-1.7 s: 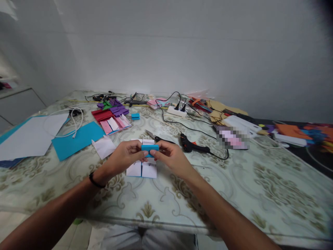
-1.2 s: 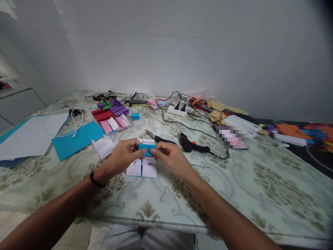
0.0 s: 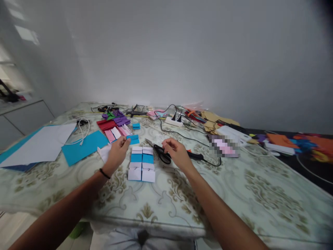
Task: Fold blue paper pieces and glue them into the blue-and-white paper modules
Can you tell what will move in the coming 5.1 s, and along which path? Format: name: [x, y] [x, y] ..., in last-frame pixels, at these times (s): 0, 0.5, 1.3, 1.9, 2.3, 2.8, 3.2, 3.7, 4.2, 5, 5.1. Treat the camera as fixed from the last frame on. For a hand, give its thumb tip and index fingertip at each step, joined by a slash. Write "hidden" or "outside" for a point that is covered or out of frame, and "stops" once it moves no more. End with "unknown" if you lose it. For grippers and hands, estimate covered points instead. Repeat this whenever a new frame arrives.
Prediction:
small folded blue paper piece: [133, 140] [143, 150] [136, 173] [137, 177] [138, 177] [137, 174] [127, 148] [127, 147] [122, 152] stops
black hot glue gun: [194, 155] [194, 155] [194, 155] [194, 155] [183, 152] [189, 153] [189, 154] [199, 144] [188, 147] [157, 170] [156, 171]
left hand: [132, 139]/[128, 146] [141, 148]/[138, 149] [133, 160]/[132, 162] [134, 178]/[132, 178] [134, 180]/[133, 179] [134, 173]/[129, 175] [127, 148]/[122, 151] [126, 148]/[124, 150] [130, 158]/[131, 160] [130, 165]/[135, 170] [130, 164]/[135, 170]
right hand: [163, 143]/[163, 146] [151, 154]/[150, 144] [141, 170]/[140, 173] [142, 169]/[139, 169] [178, 146]/[179, 146] [188, 155]/[188, 152] [190, 159]/[189, 153] [191, 149]/[194, 148] [171, 150]/[176, 153] [145, 174]/[152, 176] [145, 174]/[153, 176]

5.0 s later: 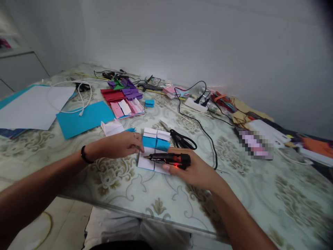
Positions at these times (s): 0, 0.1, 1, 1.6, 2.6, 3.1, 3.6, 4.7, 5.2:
black hot glue gun: [172, 160] [170, 160] [168, 158] [173, 159] [185, 157] [186, 157] [185, 159] [176, 164] [172, 162]
right hand: [161, 165]/[168, 168] [160, 165]/[169, 168] [158, 163]/[160, 165] [161, 164]/[162, 164] [171, 163]/[171, 164] [172, 164]/[174, 166] [172, 168]/[175, 170] [162, 172]/[165, 171] [158, 169]/[158, 165]

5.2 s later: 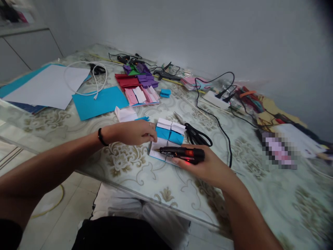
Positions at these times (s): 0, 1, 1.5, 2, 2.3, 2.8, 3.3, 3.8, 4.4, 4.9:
small folded blue paper piece: [143, 119] [143, 119] [143, 119] [143, 119] [143, 119] [143, 119] [143, 119] [142, 120] [158, 131] [162, 150]
black hot glue gun: [185, 154] [190, 153] [191, 154] [193, 154] [196, 154] [196, 155] [215, 153] [201, 152] [221, 148] [212, 141]
left hand: [152, 138]/[156, 145] [152, 138]/[156, 145] [153, 138]/[155, 144] [153, 138]/[156, 144] [153, 138]/[156, 144] [153, 138]/[155, 145] [153, 137]/[156, 144] [139, 123]/[141, 113] [158, 128]/[155, 128] [156, 146]/[154, 151]
right hand: [171, 160]/[169, 156] [175, 157]/[176, 156] [175, 158]/[179, 159] [178, 160]/[180, 159] [181, 158]/[183, 159] [181, 162]/[182, 160] [198, 160]/[194, 158] [185, 157]/[183, 156] [199, 153]/[191, 150] [193, 144]/[189, 146]

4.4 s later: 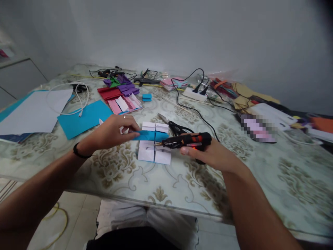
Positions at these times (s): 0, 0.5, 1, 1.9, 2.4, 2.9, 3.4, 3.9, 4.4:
small folded blue paper piece: [139, 136] [147, 153] [148, 155] stops
black hot glue gun: [190, 141] [184, 136] [185, 136] [181, 135] [174, 137] [173, 138] [204, 122] [209, 127] [208, 133]
left hand: [139, 134]/[137, 134] [141, 151]/[139, 156] [144, 152]/[140, 158] [145, 153]/[141, 158] [146, 153]/[141, 158] [145, 155]/[143, 159] [143, 154]/[142, 158] [141, 155]/[142, 149] [144, 145]/[139, 143]
right hand: [176, 150]/[173, 148] [173, 142]/[172, 144] [173, 142]/[170, 141] [170, 141]/[172, 150] [163, 145]/[163, 151] [162, 145]/[164, 153] [188, 124]/[188, 134] [201, 132]/[211, 134] [170, 139]/[173, 144]

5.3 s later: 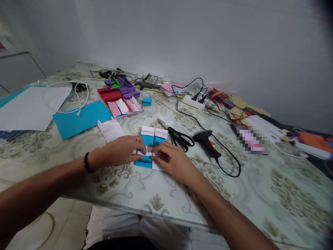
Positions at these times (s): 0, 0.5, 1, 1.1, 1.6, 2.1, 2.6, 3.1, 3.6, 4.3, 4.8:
left hand: [143, 157]/[146, 156] [141, 157]/[146, 154] [141, 157]/[146, 155] [140, 156]/[145, 154] [138, 166]/[141, 159] [138, 163]/[142, 159] [137, 164]/[141, 157] [137, 163]/[137, 155] [135, 162]/[134, 158] [134, 161]/[130, 159] [143, 145]/[138, 146]
right hand: [153, 157]/[150, 154] [156, 158]/[153, 161] [153, 159]/[145, 159] [154, 160]/[145, 160] [150, 166]/[147, 160] [150, 163]/[150, 164] [150, 163]/[151, 166] [150, 163]/[147, 161] [146, 163]/[143, 159] [145, 163]/[143, 159] [150, 159]/[152, 161]

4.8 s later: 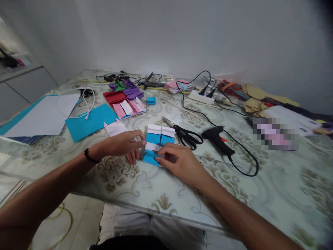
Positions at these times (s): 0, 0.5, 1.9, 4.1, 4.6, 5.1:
small folded blue paper piece: [151, 158] [152, 160] [152, 141] [178, 163] [177, 141] [175, 144]
blue-and-white paper module assembly: [160, 144] [160, 145] [158, 132] [160, 141] [155, 128] [155, 131]
left hand: [148, 144]/[143, 146] [152, 158]/[152, 141] [148, 140]/[141, 120] [145, 130]/[147, 129] [146, 127]/[143, 124] [145, 125]/[142, 117]
right hand: [155, 158]/[157, 160] [154, 161]/[156, 162] [170, 138]/[169, 147] [175, 140]/[177, 141] [175, 140]/[170, 131] [169, 143]/[165, 136]

